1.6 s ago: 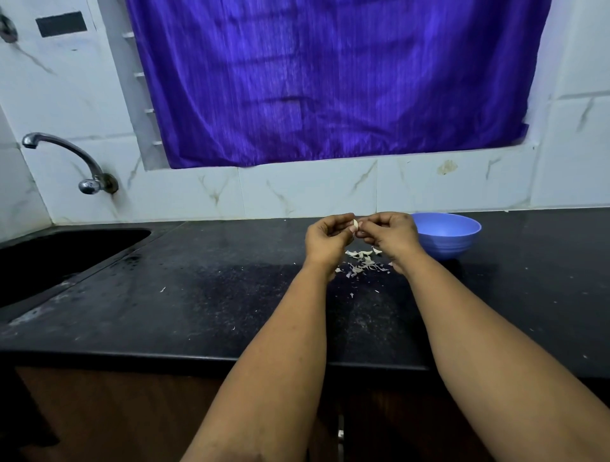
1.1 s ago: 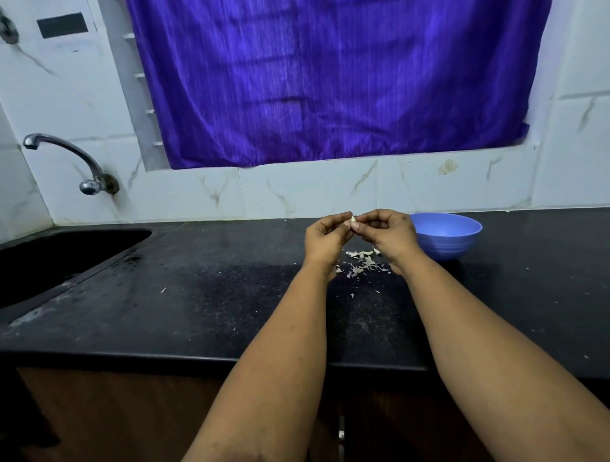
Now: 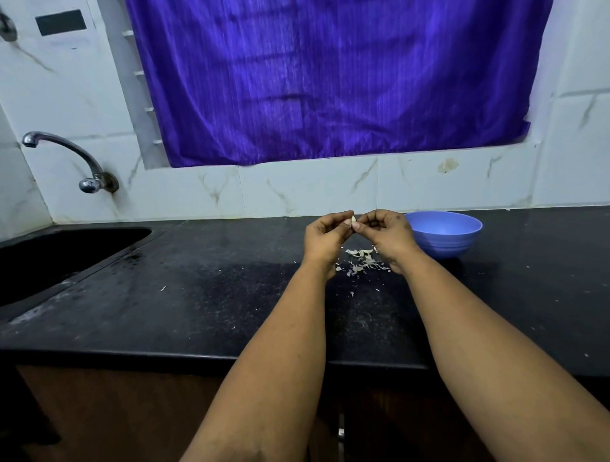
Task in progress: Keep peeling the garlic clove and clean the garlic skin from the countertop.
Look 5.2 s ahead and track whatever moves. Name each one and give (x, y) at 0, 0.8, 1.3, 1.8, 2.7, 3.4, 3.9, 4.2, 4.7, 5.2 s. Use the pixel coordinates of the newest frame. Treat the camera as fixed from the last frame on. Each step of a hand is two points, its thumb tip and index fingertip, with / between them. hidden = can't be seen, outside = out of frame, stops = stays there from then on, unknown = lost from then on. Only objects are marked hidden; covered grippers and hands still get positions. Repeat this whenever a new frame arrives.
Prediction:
right hand: (351, 226)/(357, 223) (354, 221)/(377, 204) (359, 220)/(379, 202) (357, 223)/(374, 202) (361, 218)/(370, 205) (357, 221)/(379, 203) (357, 221)/(375, 200) (358, 224)/(378, 202) (362, 222)/(370, 208) (359, 225)/(360, 221)

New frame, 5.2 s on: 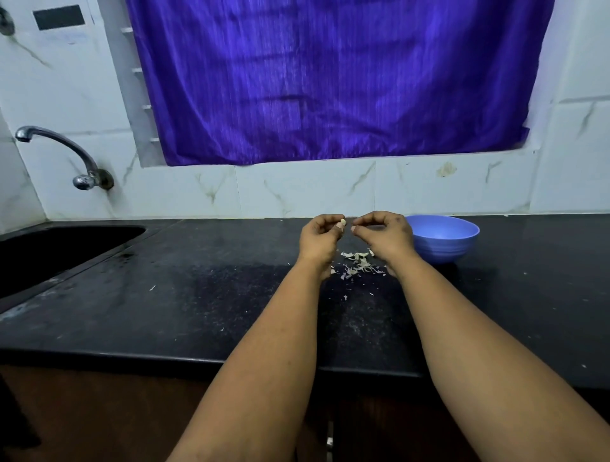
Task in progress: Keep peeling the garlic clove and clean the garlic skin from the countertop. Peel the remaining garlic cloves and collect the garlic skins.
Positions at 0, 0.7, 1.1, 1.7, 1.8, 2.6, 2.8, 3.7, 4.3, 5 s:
left hand: (343, 226)/(343, 220) (344, 227)/(343, 233) (346, 226)/(344, 231) (331, 243)/(342, 244) (329, 232)/(340, 241) (338, 244)/(335, 240) (350, 246)/(347, 240) (320, 250)/(329, 247) (329, 244)/(328, 245) (344, 258)/(346, 255)
right hand: (354, 227)/(355, 223) (358, 236)/(362, 232) (346, 225)/(345, 225) (416, 214)/(401, 205) (399, 212)/(390, 211) (361, 250)/(357, 251) (355, 244)/(351, 244) (357, 226)/(365, 230) (361, 226)/(369, 223) (357, 239)/(360, 233)

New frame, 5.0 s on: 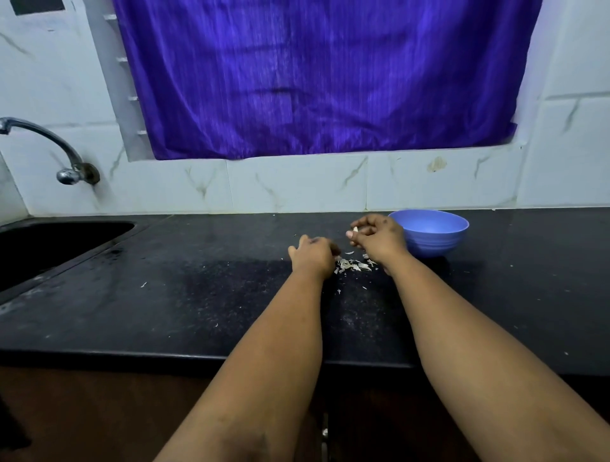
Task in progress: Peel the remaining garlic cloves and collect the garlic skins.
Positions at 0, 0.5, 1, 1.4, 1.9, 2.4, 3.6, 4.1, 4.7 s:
garlic clove: (356, 230) hidden hidden hidden hidden hidden (338, 221) stops
pile of garlic skins: (354, 265) (350, 265) (350, 265) (350, 265) (330, 264) (346, 265) stops
left hand: (337, 253)/(340, 250) (324, 250)/(324, 248) (320, 237)/(318, 230) (319, 241)/(307, 218) (306, 214)/(295, 217) (323, 228)/(318, 225) (339, 222)/(340, 220) (340, 221)/(341, 220) (343, 226)/(342, 218)
right hand: (350, 234)/(353, 228) (350, 245)/(350, 246) (352, 233)/(351, 235) (347, 236)/(347, 239) (338, 233)/(334, 237) (343, 236)/(339, 240) (337, 224)/(341, 220) (339, 221)/(344, 220) (343, 221)/(343, 224)

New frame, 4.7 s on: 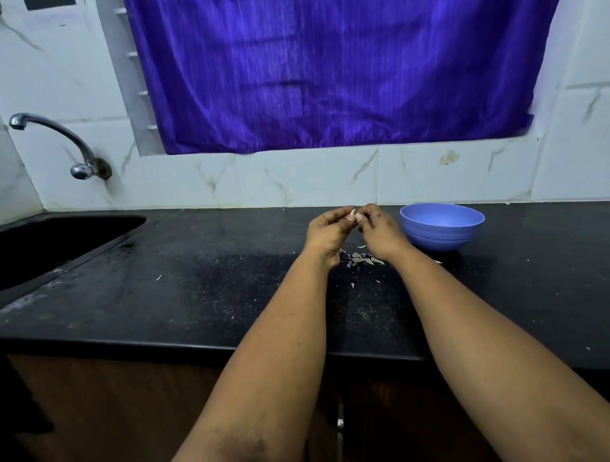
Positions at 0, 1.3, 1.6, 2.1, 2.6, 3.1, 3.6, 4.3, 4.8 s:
garlic clove: (355, 213) (340, 210) (345, 213) (352, 217) (357, 219) (358, 220) (357, 219) (361, 218) (357, 216)
left hand: (356, 219)/(355, 211) (347, 217)/(343, 208) (353, 220)/(345, 212) (359, 222)/(353, 220) (355, 222)/(356, 219) (356, 223)/(356, 220) (361, 226)/(356, 220) (361, 227)/(360, 222) (359, 223)/(360, 216)
right hand: (356, 214)/(355, 218) (367, 223)/(366, 218) (368, 229)/(362, 226) (370, 215)/(360, 211) (356, 222)/(361, 216) (357, 225)/(365, 221) (359, 217)/(370, 208) (363, 220)/(378, 205) (364, 218)/(380, 204)

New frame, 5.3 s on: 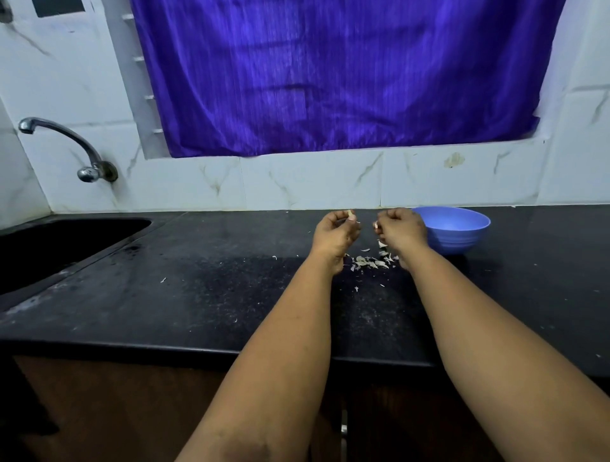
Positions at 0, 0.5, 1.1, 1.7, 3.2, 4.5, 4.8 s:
garlic clove: (351, 215) (357, 218) (358, 222) (363, 225) (357, 221) stops
left hand: (355, 219)/(352, 215) (360, 223)/(357, 221) (361, 226)/(358, 224) (360, 228)/(362, 226) (358, 225)/(359, 223) (365, 228)/(358, 219) (365, 229)/(360, 220)
right hand: (381, 219)/(376, 222) (373, 225)/(372, 227) (359, 221)/(360, 217) (361, 226)/(369, 223) (358, 222)/(362, 226) (372, 226)/(373, 226) (368, 220)/(361, 218)

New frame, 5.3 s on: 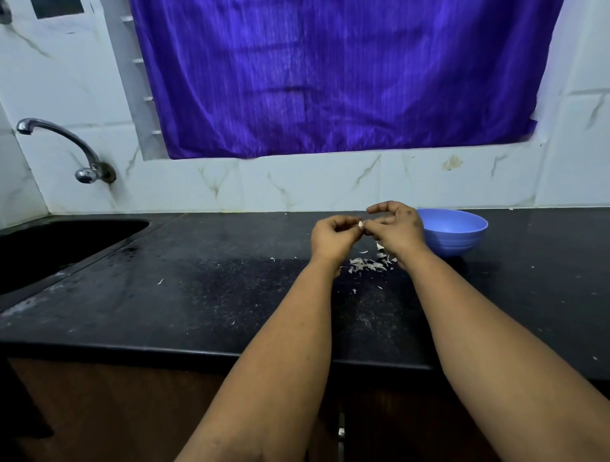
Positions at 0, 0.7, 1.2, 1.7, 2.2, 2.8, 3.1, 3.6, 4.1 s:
left hand: (363, 229)/(362, 222) (361, 225)/(361, 222) (356, 225)/(356, 220) (355, 224)/(355, 218) (354, 222)/(355, 217) (349, 221)/(346, 217) (358, 224)/(353, 221) stops
right hand: (361, 225)/(367, 214) (362, 222)/(379, 208) (366, 222)/(378, 208) (367, 221)/(365, 209) (367, 216)/(365, 217) (372, 213)/(370, 219) (369, 231)/(370, 223) (366, 228)/(368, 225) (363, 217)/(361, 217)

